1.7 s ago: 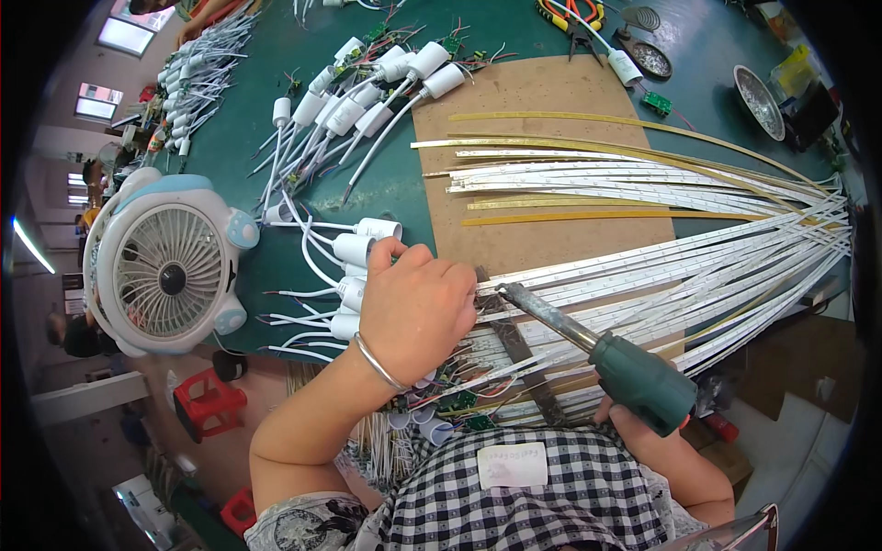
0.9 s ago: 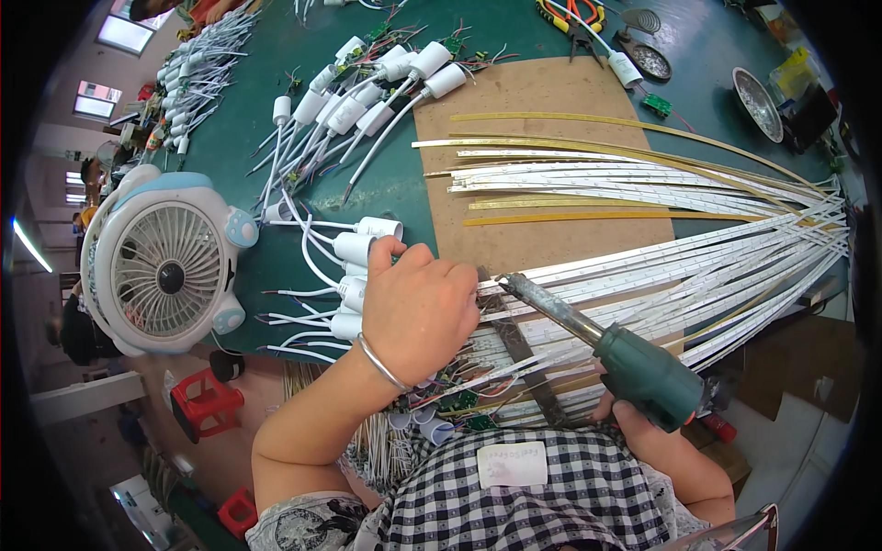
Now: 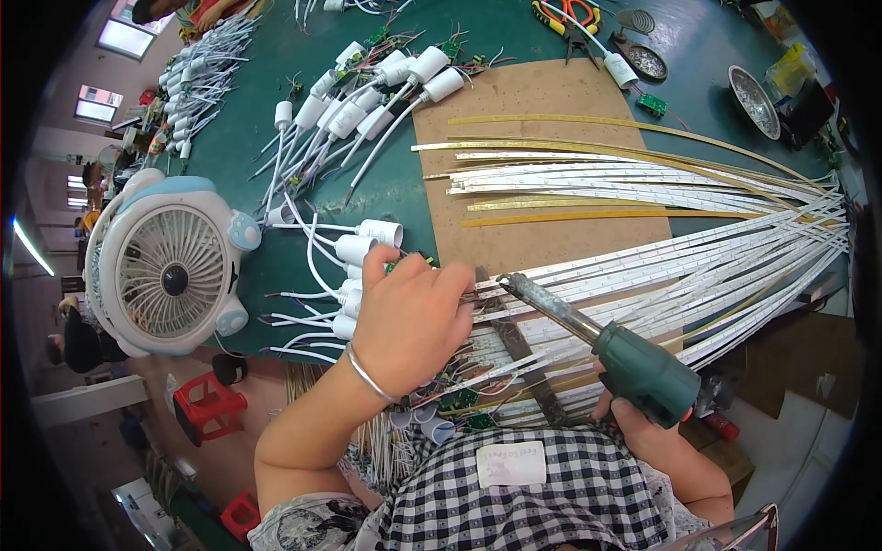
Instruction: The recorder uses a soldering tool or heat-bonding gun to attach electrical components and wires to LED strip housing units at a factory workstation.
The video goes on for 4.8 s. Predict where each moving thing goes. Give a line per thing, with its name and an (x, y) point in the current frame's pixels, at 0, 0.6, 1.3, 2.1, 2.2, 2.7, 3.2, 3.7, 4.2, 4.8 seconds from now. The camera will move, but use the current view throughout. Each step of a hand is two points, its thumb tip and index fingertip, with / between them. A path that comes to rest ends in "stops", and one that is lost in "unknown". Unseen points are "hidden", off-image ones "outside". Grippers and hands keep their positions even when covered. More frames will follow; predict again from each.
right hand: (607, 404)/(605, 357) (610, 401)/(606, 357) (610, 399)/(603, 361) (595, 410)/(596, 379) (604, 403)/(603, 364) (619, 396)/(617, 343) (619, 394)/(614, 345) unknown

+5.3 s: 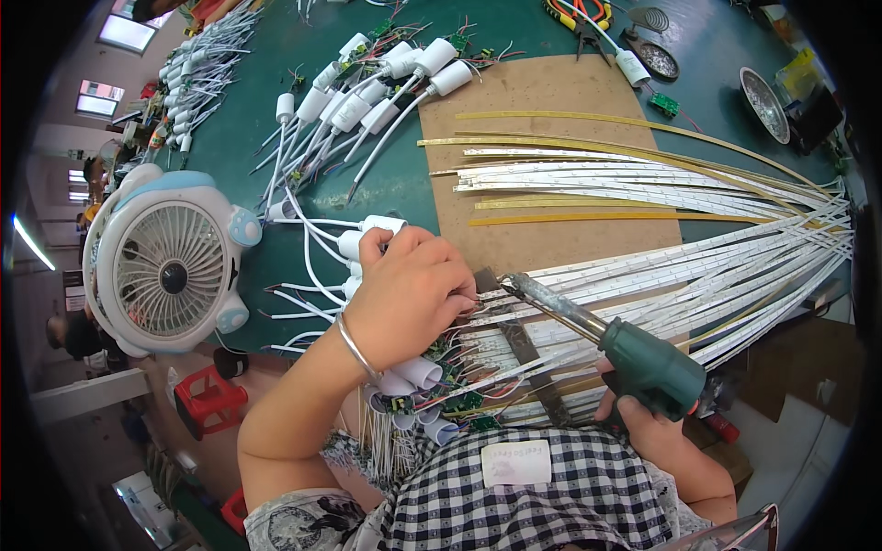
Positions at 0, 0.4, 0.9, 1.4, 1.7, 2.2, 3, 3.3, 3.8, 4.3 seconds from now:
green soldering gun: (638, 358) (629, 365) (619, 365) (652, 361) (649, 359) (651, 355) (657, 353) (678, 342) (708, 323) (747, 307)
left hand: (457, 302)/(461, 298) (458, 300)/(457, 299) (458, 301)/(457, 301) (458, 300)/(458, 300) (458, 301)/(458, 301) (458, 300)/(457, 300) (458, 300)/(458, 297) (450, 337)/(451, 328) (447, 396)/(446, 383) (473, 255)/(461, 232)
right hand: (616, 402)/(612, 357) (608, 407)/(602, 371) (602, 409)/(600, 376) (620, 406)/(618, 359) (623, 403)/(623, 348) (625, 400)/(623, 348) (635, 396)/(631, 345) (647, 386)/(642, 340) (689, 365)/(683, 321) (725, 349)/(727, 302)

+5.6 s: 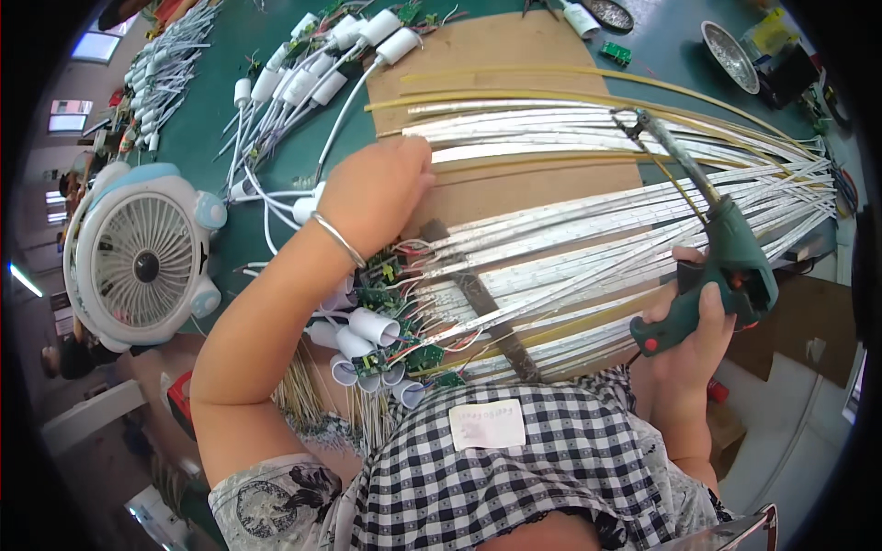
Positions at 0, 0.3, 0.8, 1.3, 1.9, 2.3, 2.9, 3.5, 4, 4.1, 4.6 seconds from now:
green soldering gun: (730, 248) (727, 241) (733, 263) (806, 285) (803, 279) (792, 263) (779, 250) (776, 234) (778, 231) (778, 232) (774, 254)
single LED strip with yellow backing: (579, 156) (582, 231) (588, 237) (642, 180) (628, 225) (610, 219) (574, 169) (576, 174) (584, 200) (586, 203) (593, 228)
left hand: (423, 181)/(416, 172) (424, 268)/(432, 261) (441, 299)/(442, 294) (437, 265)/(448, 248) (441, 280)/(442, 269) (456, 290)/(446, 279) (415, 264)/(408, 255) (409, 205)/(406, 190) (431, 247)/(421, 234) (430, 255)/(422, 245) (435, 294)/(426, 291)
right hand: (708, 286)/(703, 240) (708, 281)/(702, 233) (712, 300)/(707, 251) (787, 308)/(786, 261) (787, 300)/(781, 259) (776, 285)/(771, 242) (766, 275)/(764, 233) (762, 265)/(762, 226) (764, 263)/(760, 221) (762, 264)/(759, 221) (756, 286)/(753, 238)

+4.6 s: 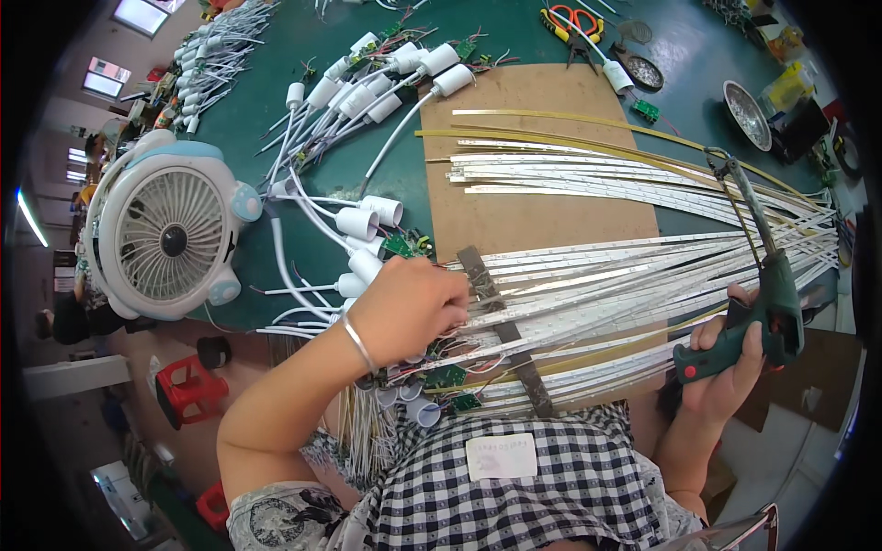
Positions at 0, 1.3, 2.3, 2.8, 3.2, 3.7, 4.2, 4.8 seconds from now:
green soldering gun: (773, 296) (768, 279) (771, 281) (765, 279) (696, 312) (638, 333) (620, 353) (601, 352)
white socket with cable and circuit board: (453, 80) (452, 81) (420, 88) (359, 222) (353, 239) (354, 216) stops
left hand: (461, 317)/(453, 313) (398, 149)/(387, 136) (426, 127)/(424, 121) (415, 141)/(415, 138) (436, 287)/(444, 276) (444, 274)/(450, 266) (446, 274)/(450, 271) (446, 276)/(448, 276)
right hand: (756, 325)/(755, 282) (752, 309)/(751, 272) (752, 310)/(748, 269) (746, 306)/(742, 267) (676, 353)/(664, 315) (615, 379)/(612, 330) (590, 394)/(591, 352) (575, 393)/(570, 367)

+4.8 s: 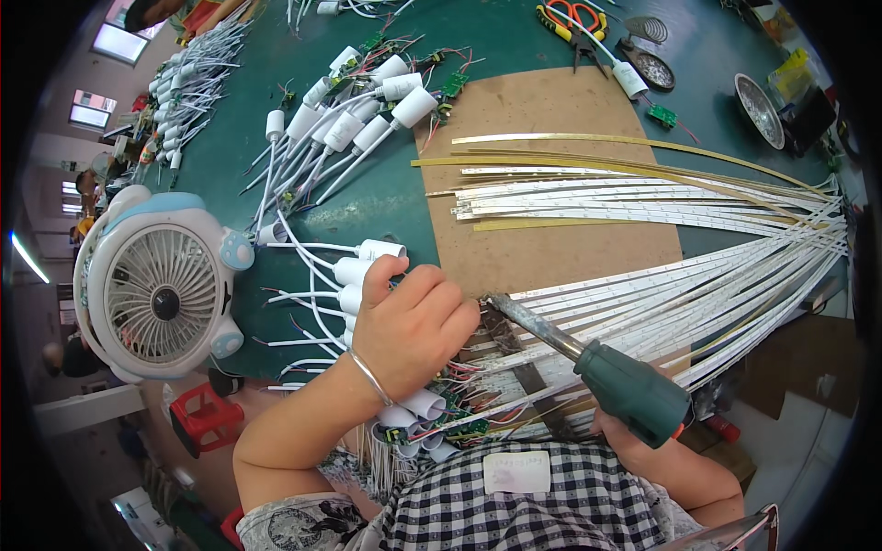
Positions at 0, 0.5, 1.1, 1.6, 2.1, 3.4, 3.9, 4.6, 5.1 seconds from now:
green soldering gun: (617, 380) (623, 383) (614, 381) (642, 380) (639, 380) (614, 375) (677, 351) (730, 334) hidden
left hand: (456, 319)/(458, 318) (456, 318)/(460, 316) (456, 316)/(460, 314) (452, 315)/(462, 309) (453, 313)/(460, 306) (459, 311)/(456, 310) (461, 307)/(456, 309) (464, 288)/(457, 287) (457, 350)/(448, 346)
right hand: (592, 421)/(587, 397) (593, 422)/(587, 397) (593, 425)/(586, 397) (612, 422)/(610, 377) (614, 422)/(611, 375) (595, 421)/(592, 390) (653, 394)/(652, 342) (711, 386)/(703, 345) unknown

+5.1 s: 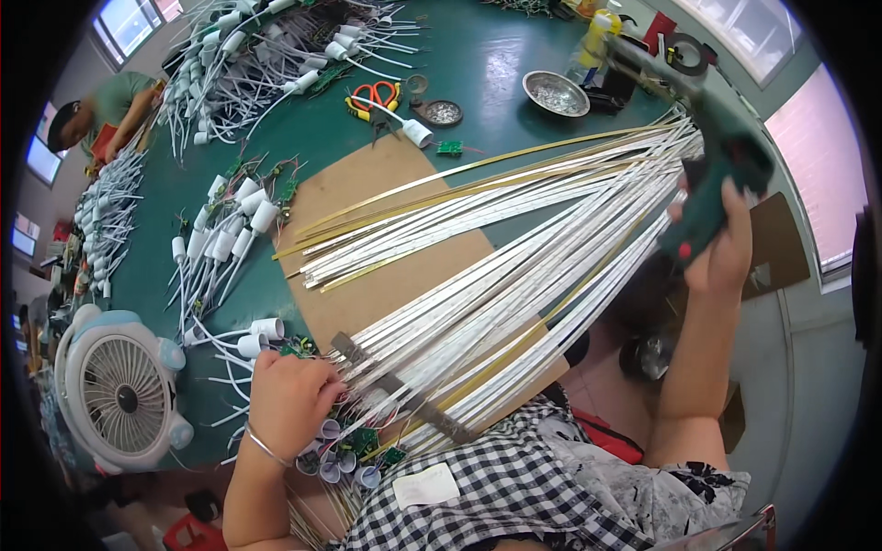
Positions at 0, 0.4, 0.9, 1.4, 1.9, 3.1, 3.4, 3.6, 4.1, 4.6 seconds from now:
green soldering gun: (721, 145) (507, 84) (479, 103) (469, 122) stops
flat dark metal bar: (400, 391) (400, 391) (400, 391) (400, 391) (411, 397) (335, 221) (339, 221) (334, 222) (320, 225) (320, 225)
bundle of wired LED strips: (531, 289) (531, 289) (531, 289) (526, 302) (507, 309) (508, 324) (506, 325) (496, 325) (487, 311) (504, 298)
left hand: (339, 386)/(329, 384) (344, 407)/(336, 398) (351, 377)/(348, 341) (431, 356)/(428, 296) (337, 359)/(358, 341) (266, 248)/(257, 236) (278, 263)/(272, 246) (282, 264)/(276, 241) (406, 323)/(406, 293) (499, 336)/(477, 286)
right hand: (720, 178)/(700, 148) (525, 82)/(504, 88) (479, 92)/(471, 108) (495, 316)/(474, 256) (500, 325)/(477, 273) (561, 359)/(492, 304) (544, 332)/(488, 301) (540, 323)/(477, 311) (532, 300)/(474, 290) (514, 308)/(485, 291)

